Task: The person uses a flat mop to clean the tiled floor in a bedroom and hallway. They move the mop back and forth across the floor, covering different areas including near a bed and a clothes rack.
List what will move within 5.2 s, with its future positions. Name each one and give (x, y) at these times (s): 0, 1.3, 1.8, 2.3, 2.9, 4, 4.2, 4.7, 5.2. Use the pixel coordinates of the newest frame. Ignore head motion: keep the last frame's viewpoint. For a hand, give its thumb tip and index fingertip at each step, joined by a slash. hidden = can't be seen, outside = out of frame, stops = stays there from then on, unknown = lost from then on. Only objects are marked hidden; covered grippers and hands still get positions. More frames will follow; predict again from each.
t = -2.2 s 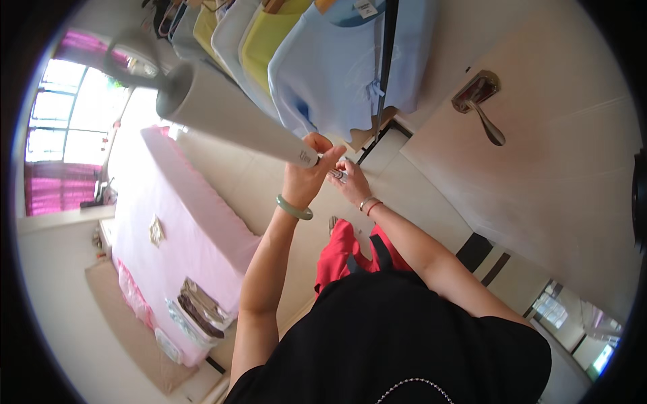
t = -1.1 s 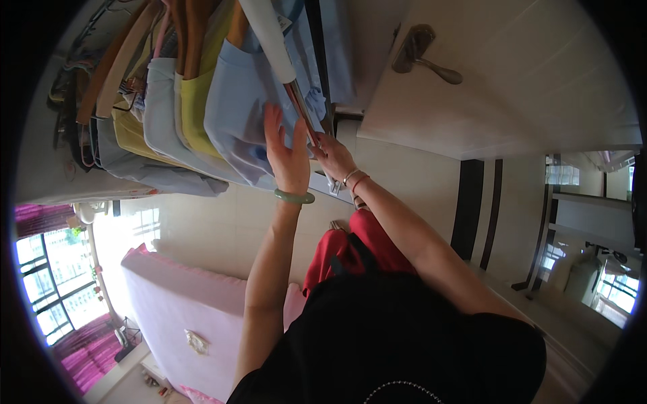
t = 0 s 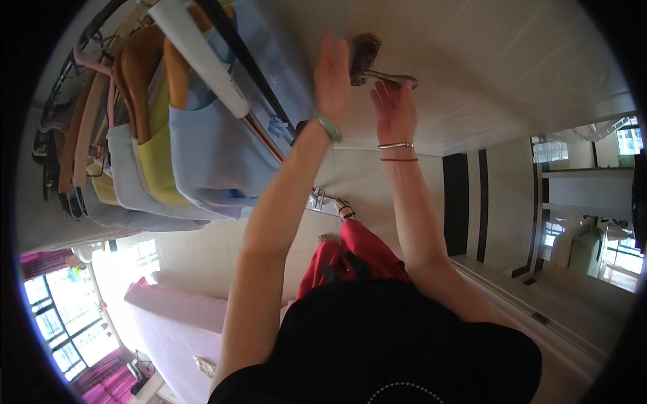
white flat mop with metal pole: (271, 146) (271, 146) (271, 146) (271, 146) (271, 146) (285, 156) (287, 156) (338, 166) (378, 170)
cream door with metal handle: (465, 81) (465, 84) (479, 156) (516, 231) (511, 264) (483, 248) stops
left hand: (342, 44)/(333, 34) (375, 48)/(349, 31) (428, 200)/(396, 164) (444, 279)/(456, 252) (446, 303)/(467, 274) (281, 122)/(273, 134) (271, 117)/(260, 134) (346, 174)/(337, 175) (391, 189)/(381, 190)
right hand: (409, 83)/(394, 79) (395, 73)/(383, 72) (447, 206)/(434, 198) (418, 254)/(423, 241) (412, 270)/(410, 254) (272, 165)/(281, 172) (274, 169)/(280, 175) (332, 170)/(338, 169) (385, 163)/(384, 161)

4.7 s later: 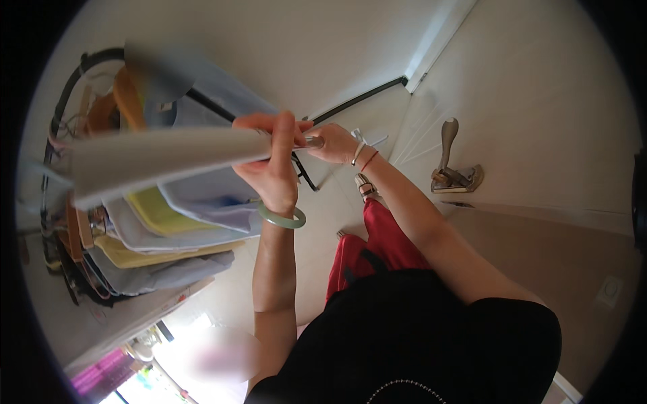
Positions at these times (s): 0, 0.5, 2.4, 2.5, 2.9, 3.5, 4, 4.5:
white flat mop with metal pole: (309, 142) (353, 135) (309, 192) (307, 192) (302, 173) (302, 192) (314, 203) (304, 208)
left hand: (285, 113)/(279, 120) (359, 130)/(351, 135) (287, 193)/(279, 207) (283, 193)/(276, 207) (297, 178)/(298, 188) (285, 181)/(283, 194) (309, 212)/(306, 227) (294, 241)/(290, 256)
right hand: (305, 148)/(312, 145) (357, 124)/(354, 123) (306, 181)/(314, 184) (304, 178)/(312, 182) (302, 160)/(301, 162) (304, 182)/(304, 185) (315, 199)/(316, 200) (304, 195)/(306, 197)

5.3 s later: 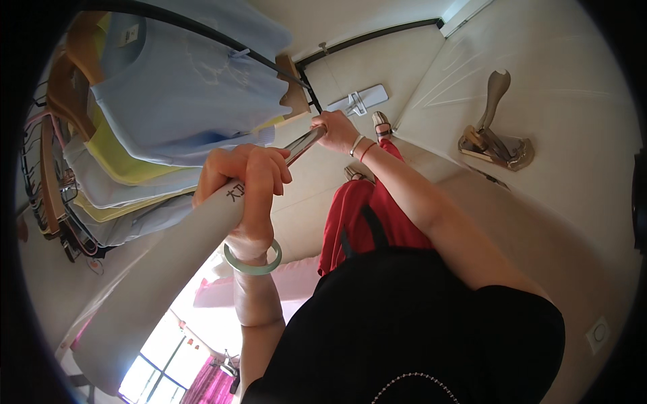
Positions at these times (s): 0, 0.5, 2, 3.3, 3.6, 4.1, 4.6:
white flat mop with metal pole: (311, 137) (293, 171) (268, 94) (263, 90) stops
cream door with metal handle: (526, 106) (526, 106) (526, 106) (530, 91) (509, 64) (427, 1) outside
left hand: (262, 159)/(258, 178) (223, 188)/(216, 211) (177, 52)/(156, 54) (444, 147)/(444, 130) (431, 132)/(427, 113) (364, 69)/(368, 58) (336, 18)/(321, 8)
right hand: (313, 129)/(315, 131) (296, 164)/(303, 167) (350, 107)/(332, 106) (438, 145)/(431, 132) (424, 133)/(417, 121) (432, 98)/(422, 89) (374, 25)/(381, 6)

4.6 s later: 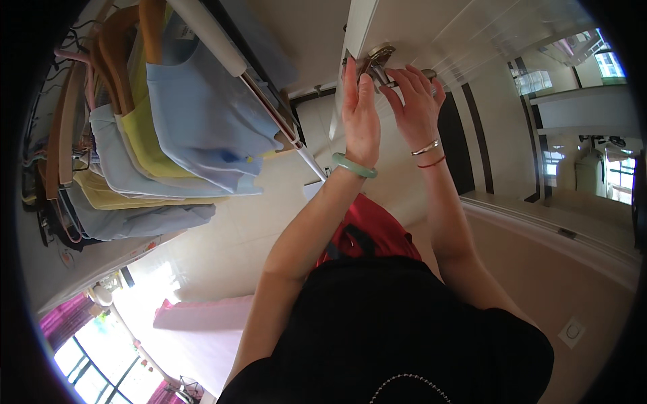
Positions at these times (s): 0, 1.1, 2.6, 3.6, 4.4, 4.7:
white flat mop with metal pole: (279, 119) (279, 119) (279, 119) (280, 129) (273, 221) (288, 244)
cream door with metal handle: (430, 56) (419, 36) (414, 1) (401, 23) stops
left hand: (363, 78)/(347, 64) (328, 25)/(310, 12) (320, 9)/(303, 0) (239, 76)/(203, 70) (185, 257)/(200, 275) (230, 287)/(254, 308)
right hand: (384, 87)/(393, 72) (341, 32)/(345, 24) (331, 21)/(336, 13) (263, 120)/(263, 109) (274, 226)/(282, 220) (279, 244)/(289, 232)

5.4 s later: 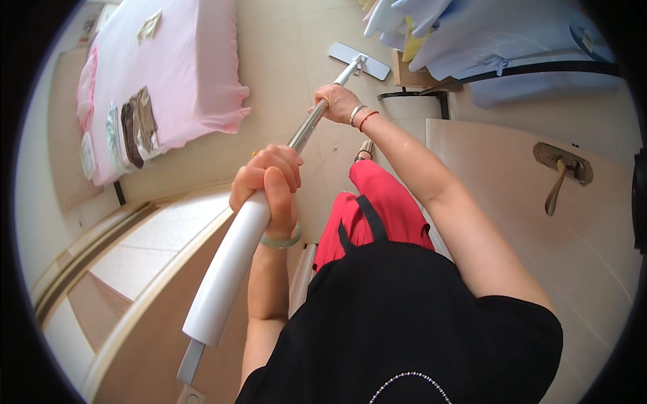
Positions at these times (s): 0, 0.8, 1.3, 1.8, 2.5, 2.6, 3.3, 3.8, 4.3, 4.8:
white flat mop with metal pole: (313, 119) (293, 241) (319, 151) (328, 247) (302, 193) (310, 220) (334, 335) (335, 303) (333, 221) (344, 317)
left hand: (275, 173)/(277, 188) (266, 342)/(268, 341) (317, 216)/(315, 232) (327, 331)/(327, 340) (289, 273)/(292, 284) (300, 301)/(301, 309) (326, 400)/(333, 401) (331, 379)/(333, 379) (340, 302)/(342, 310) (345, 382)/(344, 387)
right hand: (314, 109)/(319, 108) (295, 220)/(298, 217) (310, 135)/(314, 129) (319, 224)/(326, 217) (296, 175)/(301, 167) (302, 197)/(307, 189) (336, 317)/(338, 311) (334, 273)/(332, 272) (327, 193)/(329, 192) (342, 290)/(342, 290)

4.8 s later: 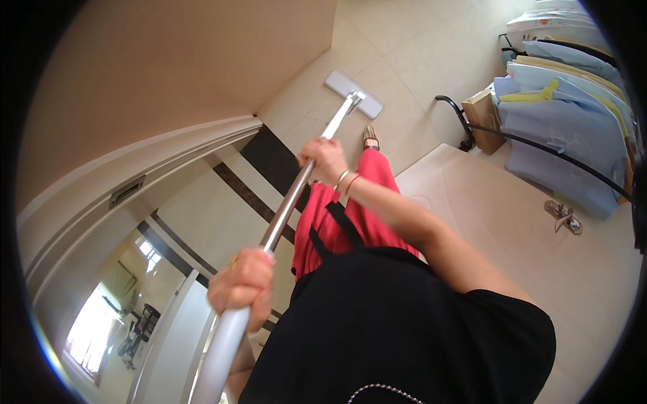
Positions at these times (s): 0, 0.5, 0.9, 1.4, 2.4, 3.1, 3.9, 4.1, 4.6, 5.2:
white flat mop with metal pole: (297, 187) (293, 188) (387, 83) (446, 79) (311, 187) (425, 107) (310, 206) (365, 181) (417, 171) (285, 225)
left hand: (272, 286)/(260, 296) (244, 302)/(244, 305) (388, 120)/(385, 130) (482, 107)/(479, 114) (278, 309)/(270, 311) (444, 149)/(439, 158) (266, 302)/(259, 305) (329, 240)/(324, 249) (415, 215)/(409, 223) (257, 327)/(242, 329)
right hand: (307, 161)/(309, 162) (299, 173)/(304, 172) (379, 78)/(375, 78) (417, 66)/(422, 71) (309, 168)/(308, 167) (410, 85)/(412, 90) (316, 185)/(318, 185) (368, 169)/(367, 167) (408, 152)/(410, 153) (287, 180)/(298, 186)

